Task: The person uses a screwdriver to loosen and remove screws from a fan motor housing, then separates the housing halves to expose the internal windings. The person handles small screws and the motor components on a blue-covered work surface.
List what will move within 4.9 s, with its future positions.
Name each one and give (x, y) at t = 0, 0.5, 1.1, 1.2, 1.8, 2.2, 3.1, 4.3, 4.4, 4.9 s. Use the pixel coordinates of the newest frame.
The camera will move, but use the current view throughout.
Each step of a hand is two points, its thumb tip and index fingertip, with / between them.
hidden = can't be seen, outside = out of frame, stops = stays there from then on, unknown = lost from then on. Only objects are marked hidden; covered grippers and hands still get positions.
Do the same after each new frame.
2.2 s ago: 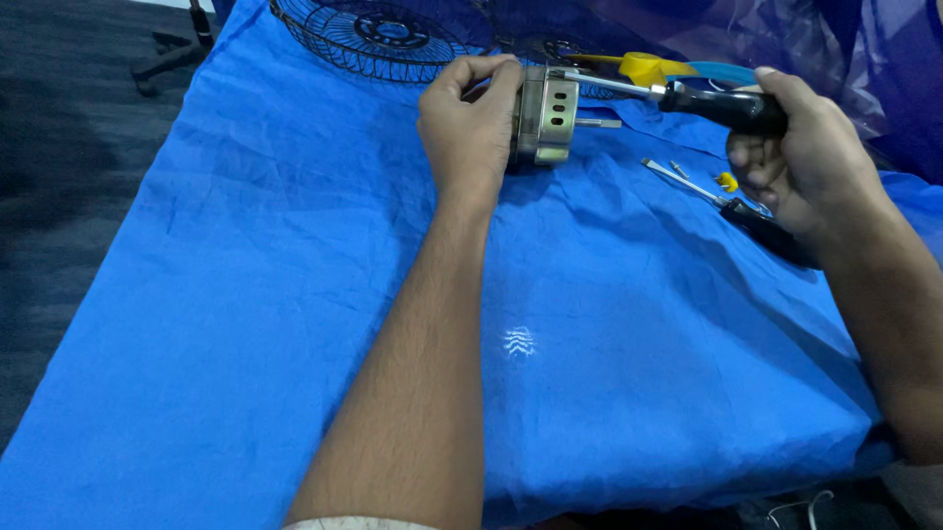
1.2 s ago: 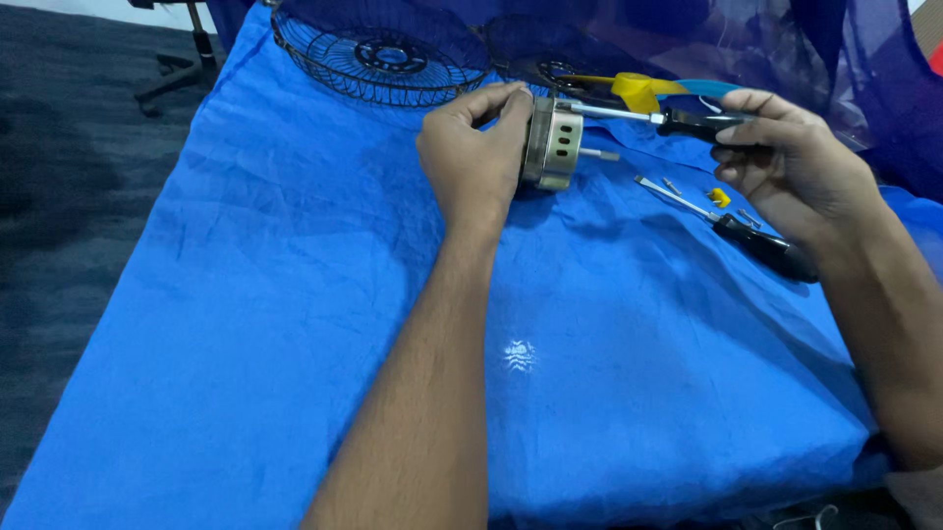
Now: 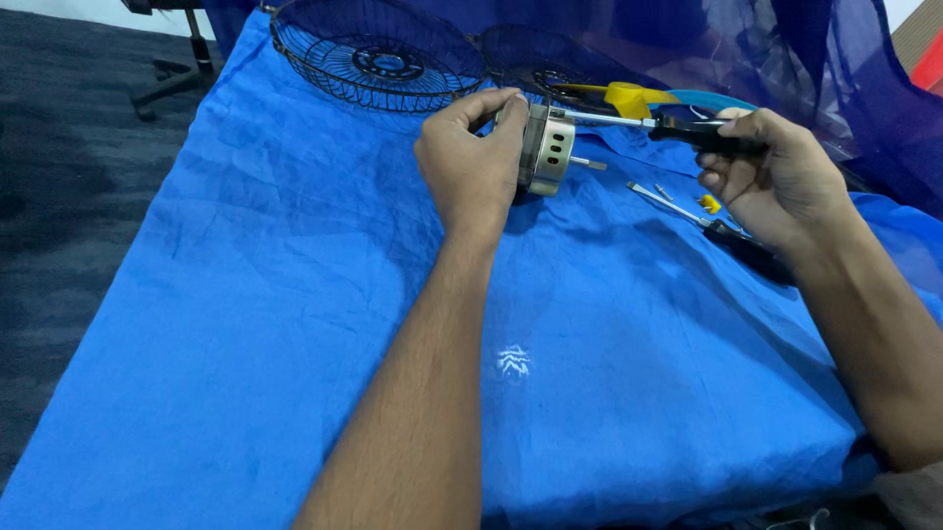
right hand: (740, 130)/(732, 130) (728, 146)/(714, 137) (734, 104)/(708, 123) (724, 111)/(704, 134) (718, 117)/(700, 130) (740, 102)/(708, 132) (726, 120)/(723, 104) (719, 111)/(696, 135) (721, 102)/(701, 138) (733, 98)/(697, 126)

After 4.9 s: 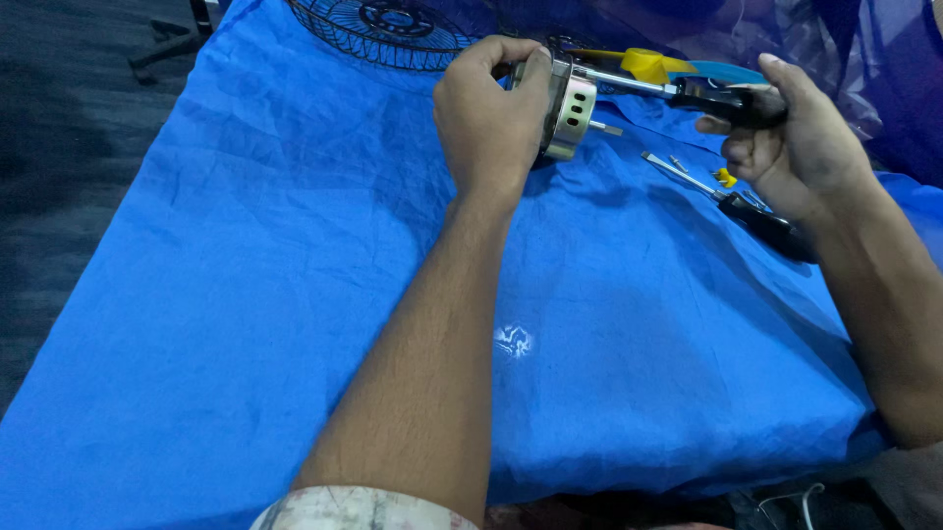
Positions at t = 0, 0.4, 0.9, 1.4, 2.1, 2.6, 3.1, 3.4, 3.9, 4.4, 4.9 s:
metal fan motor: (561, 110) (559, 107) (559, 106) (557, 103) stops
left hand: (539, 54)/(534, 51) (531, 49)/(526, 49) (529, 50)/(527, 51) (521, 45)/(519, 45) (524, 47)/(524, 46) (524, 42)/(519, 42) (522, 43)/(516, 47) (515, 40)/(505, 45) (522, 44)/(513, 48) stops
right hand: (769, 64)/(727, 94) (746, 103)/(733, 96) (733, 89)/(718, 94) (754, 99)/(744, 94) (734, 73)/(710, 99) (737, 74)/(717, 96) (728, 79)/(713, 99) (751, 90)/(742, 81) (737, 104)/(725, 85) (736, 100)/(725, 89) (736, 111)/(722, 96)

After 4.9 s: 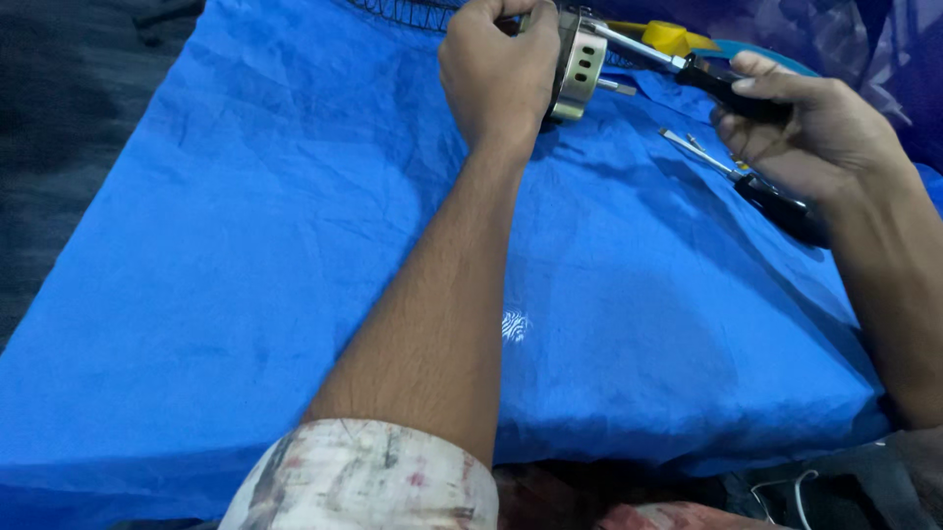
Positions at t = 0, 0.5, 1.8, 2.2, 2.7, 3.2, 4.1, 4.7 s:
black-handled screwdriver: (697, 72) (697, 68) (698, 72) (696, 75) (706, 52) (699, 62) (718, 54) (650, 127)
left hand: outside/(534, 8) outside/(533, 1) outside/(535, 3) outside outside/(529, 7) outside/(520, 23) outside/(509, 7) (571, 16)/(573, 15)
right hand: (759, 88)/(745, 73) (755, 82)/(745, 72) (740, 55)/(728, 55) (751, 46)/(722, 66) (774, 56)/(743, 65) (759, 66)/(735, 63) (768, 63)/(766, 66) (657, 145)/(679, 125)

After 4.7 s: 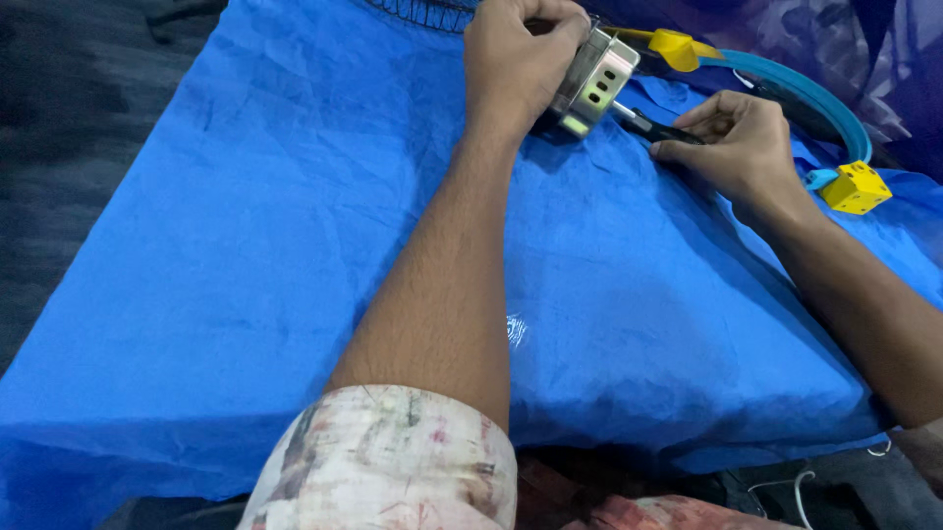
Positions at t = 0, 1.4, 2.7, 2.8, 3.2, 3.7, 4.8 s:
metal fan motor: (586, 84) (591, 91) (529, 79) stops
long silver screw: (617, 37) (629, 61) (613, 87) (615, 88) (660, 68) (663, 75) (678, 75)
left hand: (578, 21)/(580, 20) (596, 21)/(582, 35) outside/(588, 21) (609, 1)/(588, 13) (654, 28)/(636, 35) (659, 78)/(662, 12) (672, 63)/(680, 23)
right hand: (659, 149)/(681, 130) (624, 78)/(631, 48) (615, 88)/(617, 79) (621, 91)/(620, 85) (680, 68)/(673, 69) (683, 71)/(673, 72) (687, 75)/(677, 79)

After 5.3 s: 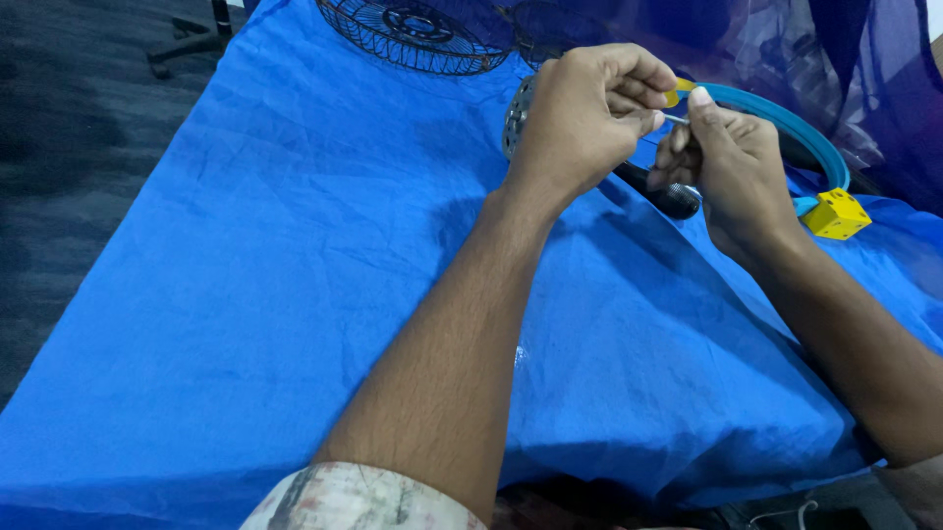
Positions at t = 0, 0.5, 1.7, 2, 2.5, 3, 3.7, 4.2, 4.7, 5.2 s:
long silver screw: (675, 119) (671, 108) (697, 86) (704, 88) (699, 86) (697, 113) (697, 131) (685, 123) (674, 116) (675, 108)
left hand: (658, 112)/(670, 83) (661, 101)/(665, 69) (688, 87)/(673, 92) (692, 91)/(676, 86) (686, 98)/(676, 85) (684, 116)/(687, 94) (686, 130)/(692, 104) (689, 109)/(688, 87) (669, 114)/(678, 95) (689, 114)/(681, 81)
right hand: (698, 92)/(670, 146) (696, 112)/(683, 105) (707, 100)/(713, 88) (706, 97)/(713, 85) (707, 98)/(712, 86) (738, 74)/(696, 139) (727, 90)/(687, 162) (693, 119)/(689, 105) (692, 114)/(682, 109) (691, 110)/(684, 104)

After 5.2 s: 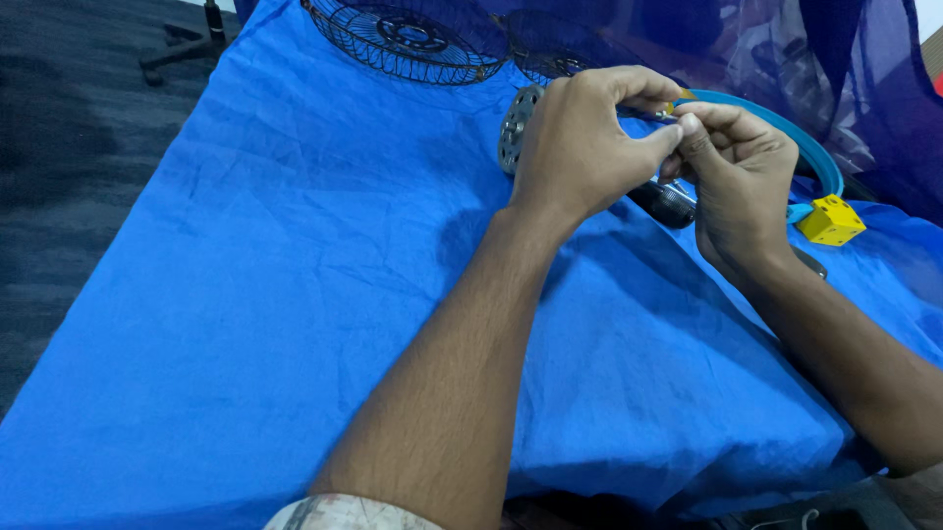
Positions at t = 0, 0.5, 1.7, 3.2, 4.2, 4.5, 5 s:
long silver screw: (667, 118) hidden (671, 111) (690, 137) (683, 124) (685, 125) (676, 138)
left hand: (681, 124)/(673, 91) (665, 105)/(651, 95) (665, 112)/(662, 81) (685, 136)/(672, 133) (672, 123)/(678, 94) (677, 122)/(679, 90) (672, 127)/(679, 98)
right hand: (683, 119)/(676, 113) (682, 115)/(672, 113) (680, 121)/(675, 121) (696, 144)/(693, 143) (725, 101)/(687, 124) (725, 85)/(693, 148) (723, 102)/(685, 126)

